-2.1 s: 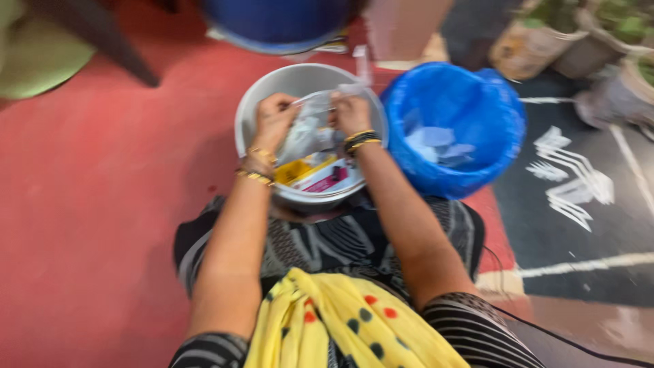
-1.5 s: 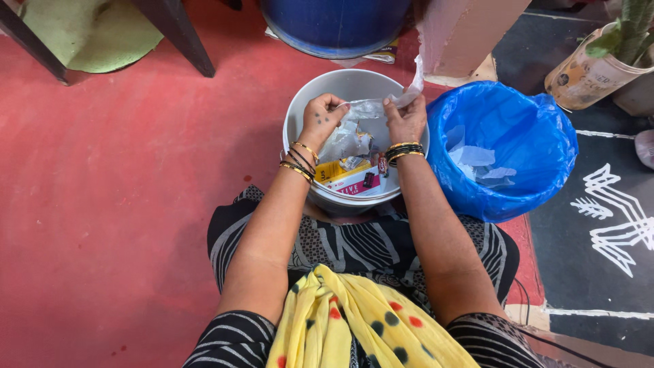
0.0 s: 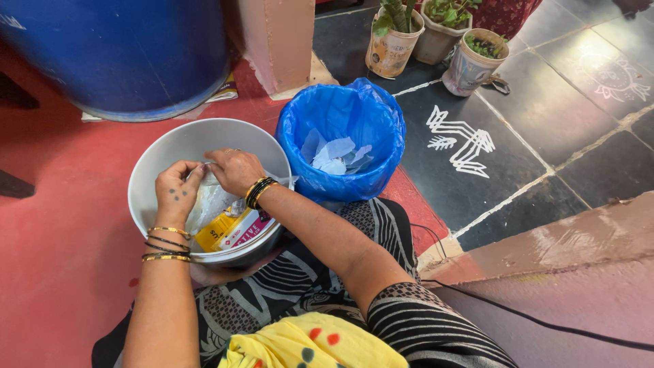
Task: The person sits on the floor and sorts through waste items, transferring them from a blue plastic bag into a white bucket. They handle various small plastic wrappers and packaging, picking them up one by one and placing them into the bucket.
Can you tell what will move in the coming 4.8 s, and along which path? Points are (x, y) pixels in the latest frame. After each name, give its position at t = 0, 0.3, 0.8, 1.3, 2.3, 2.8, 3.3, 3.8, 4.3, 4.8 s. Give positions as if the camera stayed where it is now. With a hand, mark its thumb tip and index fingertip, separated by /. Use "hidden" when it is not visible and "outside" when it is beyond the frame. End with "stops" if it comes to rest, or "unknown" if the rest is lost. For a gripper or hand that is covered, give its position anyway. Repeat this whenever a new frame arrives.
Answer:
long translucent white plastic strip: (207, 167) (208, 170) (223, 169) (256, 128) hidden hidden hidden hidden hidden hidden
rectangular bubble wrap piece: hidden hidden hidden hidden hidden (215, 178) (241, 178) (260, 154) (354, 143) (334, 150)
left hand: (204, 167)/(202, 167) (212, 170)/(212, 172) (218, 168)/(216, 170) (201, 163)/(199, 166) (144, 162)/(156, 165) (160, 159)/(162, 162) (220, 183)/(213, 177) (194, 187)/(190, 184) (176, 182)/(172, 180) (169, 191)/(164, 188)
right hand: (211, 165)/(208, 157) (212, 165)/(210, 163) (222, 160)/(219, 160) (297, 104)/(298, 98) (214, 197)/(211, 193) (219, 171)/(215, 159) (261, 165)/(254, 149) (296, 142)/(298, 134) (384, 124)/(392, 101) (229, 204)/(224, 205)

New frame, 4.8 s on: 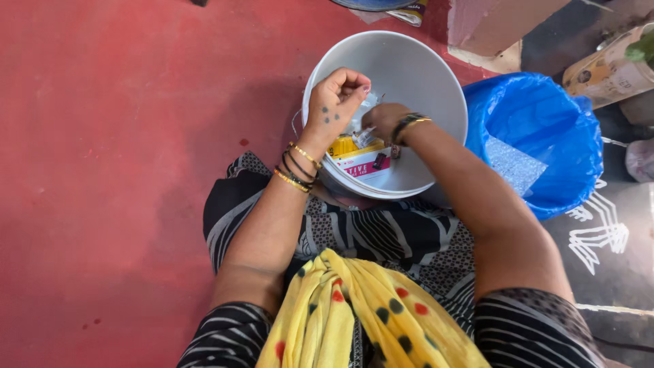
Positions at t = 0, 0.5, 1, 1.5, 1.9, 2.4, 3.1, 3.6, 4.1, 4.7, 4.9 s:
small white printed wrapper: hidden hidden (400, 99) (390, 78) (388, 73) (390, 93) (378, 132) (379, 137) (391, 140) stops
left hand: (366, 91)/(365, 85) (393, 94)/(392, 87) (400, 109)/(399, 105) (393, 88)/(388, 84) (392, 85)/(385, 81) (384, 106)/(378, 101) (370, 134)/(374, 129) (372, 136)/(375, 128) (385, 145)/(374, 133) stops
right hand: (375, 132)/(368, 129) (380, 117)/(377, 115) (416, 121)/(423, 119) (390, 173)/(413, 171) (384, 177)/(411, 174) (384, 183)/(411, 182) (379, 176)/(411, 180) stops

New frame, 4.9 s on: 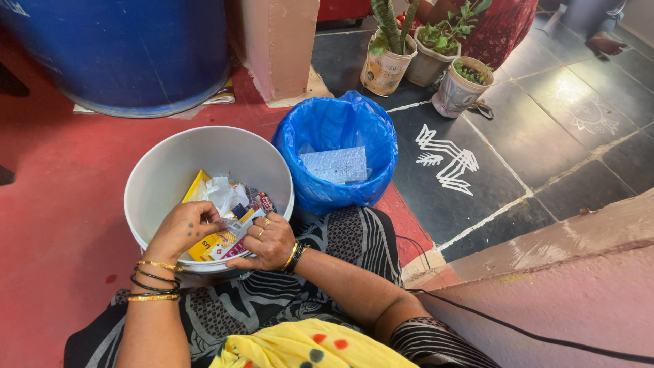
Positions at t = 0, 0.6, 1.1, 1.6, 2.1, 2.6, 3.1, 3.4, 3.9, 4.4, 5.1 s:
small white printed wrapper: (231, 225) (227, 219) (216, 203) (214, 190) (241, 212) (243, 216) (242, 221) (235, 218) (236, 222) (242, 212) (347, 162)
left hand: (226, 228)/(213, 225) (222, 225)/(220, 218) (195, 205)/(212, 195) (218, 193)/(208, 167) (238, 219)/(233, 210) (240, 220)/(237, 213) (225, 227)/(221, 222) (229, 232)/(226, 216) (228, 219)/(225, 214) (220, 216)/(219, 209) (189, 200)/(186, 193)
right hand: (227, 263)/(256, 247) (228, 264)/(256, 247) (227, 263)/(257, 248) (227, 264)/(256, 248) (241, 213)/(244, 202) (246, 211)/(246, 206) (252, 210)/(253, 204) (250, 216)/(248, 208) (248, 221)/(248, 213) (262, 202)/(261, 197) (363, 162)/(363, 154)

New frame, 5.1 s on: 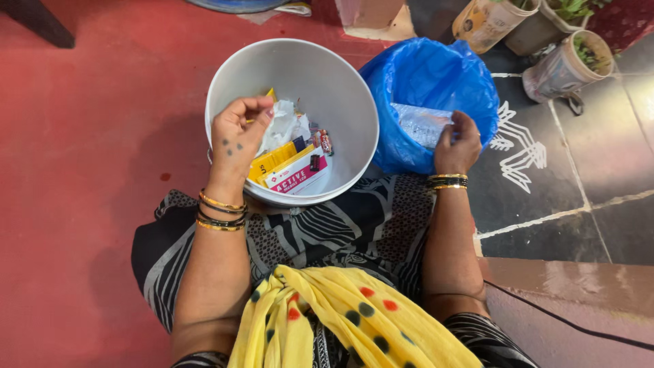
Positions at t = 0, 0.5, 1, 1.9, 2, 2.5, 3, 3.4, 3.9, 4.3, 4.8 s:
small white paper scrap: hidden hidden hidden (299, 112) (300, 118) (295, 113) (292, 121) (285, 114) (285, 115) (287, 123) (290, 123)
left hand: (272, 113)/(271, 104) (241, 101)/(239, 92) (233, 108)/(232, 100) (274, 129)/(265, 99) (283, 136)/(280, 107) (287, 134)/(287, 123) (281, 132)/(279, 126) (284, 132)/(273, 130) (285, 137)/(269, 137) (282, 137)/(274, 127) (284, 132)/(277, 126)
right hand: (452, 124)/(456, 114) (396, 111)/(395, 108) (306, 135)/(298, 129) (309, 109)/(305, 88) (310, 115)/(305, 93) (292, 124)/(296, 101) (297, 126)/(306, 116) (302, 122)/(306, 114) (298, 121)/(298, 119) (287, 132)/(292, 120) (309, 119)/(306, 113)

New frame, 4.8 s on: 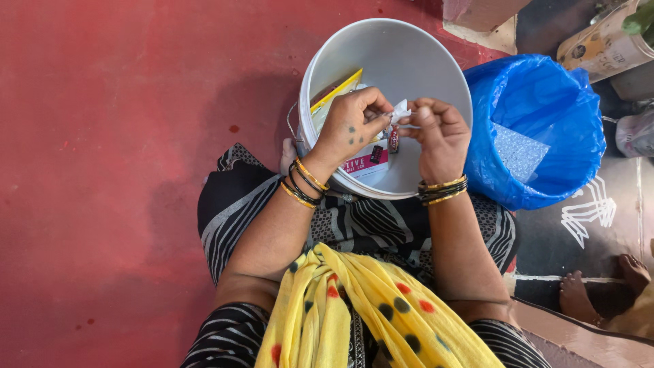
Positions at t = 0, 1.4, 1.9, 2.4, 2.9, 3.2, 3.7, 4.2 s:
crumpled white wrapper: hidden (356, 99) (356, 99) (380, 94) (421, 116) (522, 94) hidden hidden
left hand: (392, 119)/(388, 111) (366, 82)/(370, 78) (331, 69)/(338, 64) (353, 83)/(348, 64) (385, 131)/(395, 112) (378, 100)/(381, 84) (337, 72)/(337, 59) (338, 80)/(339, 65)
right hand: (420, 113)/(418, 106) (561, 132)/(563, 122) (369, 112)/(369, 103) (385, 88)/(384, 87) (439, 96)/(425, 99) (543, 70)/(533, 74) (487, 85)/(484, 80) (330, 133)/(330, 128)

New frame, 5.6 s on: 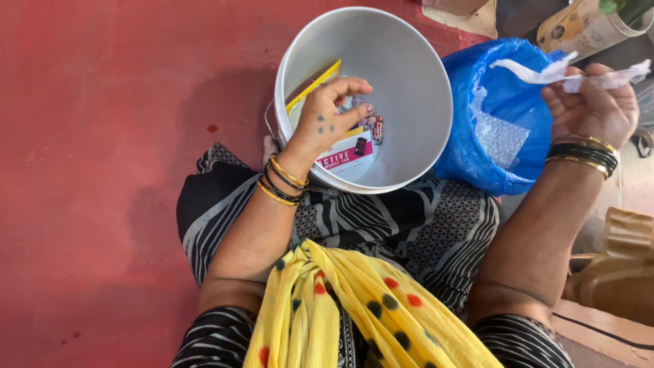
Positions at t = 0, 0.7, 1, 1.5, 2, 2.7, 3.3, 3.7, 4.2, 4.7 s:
short white paper strip: hidden hidden hidden (351, 87) (392, 119) (424, 116) (476, 112) (543, 141) stops
left hand: (367, 111)/(367, 92) (308, 67)/(310, 54) (306, 67)/(309, 56) (348, 85)/(340, 60) (377, 119)/(380, 107) (381, 125)/(384, 115) (369, 109)/(375, 106) (367, 106)/(373, 103) (369, 101)/(374, 99) (366, 96)/(370, 94)
right hand: (583, 83)/(588, 69) (347, 95)/(344, 91) (319, 116)/(322, 111) (369, 100)/(369, 104) (421, 111)/(413, 101) (413, 111)/(410, 108) (471, 120)/(471, 115) (540, 138)/(555, 127) (528, 142)/(521, 138) (520, 145)/(535, 130)

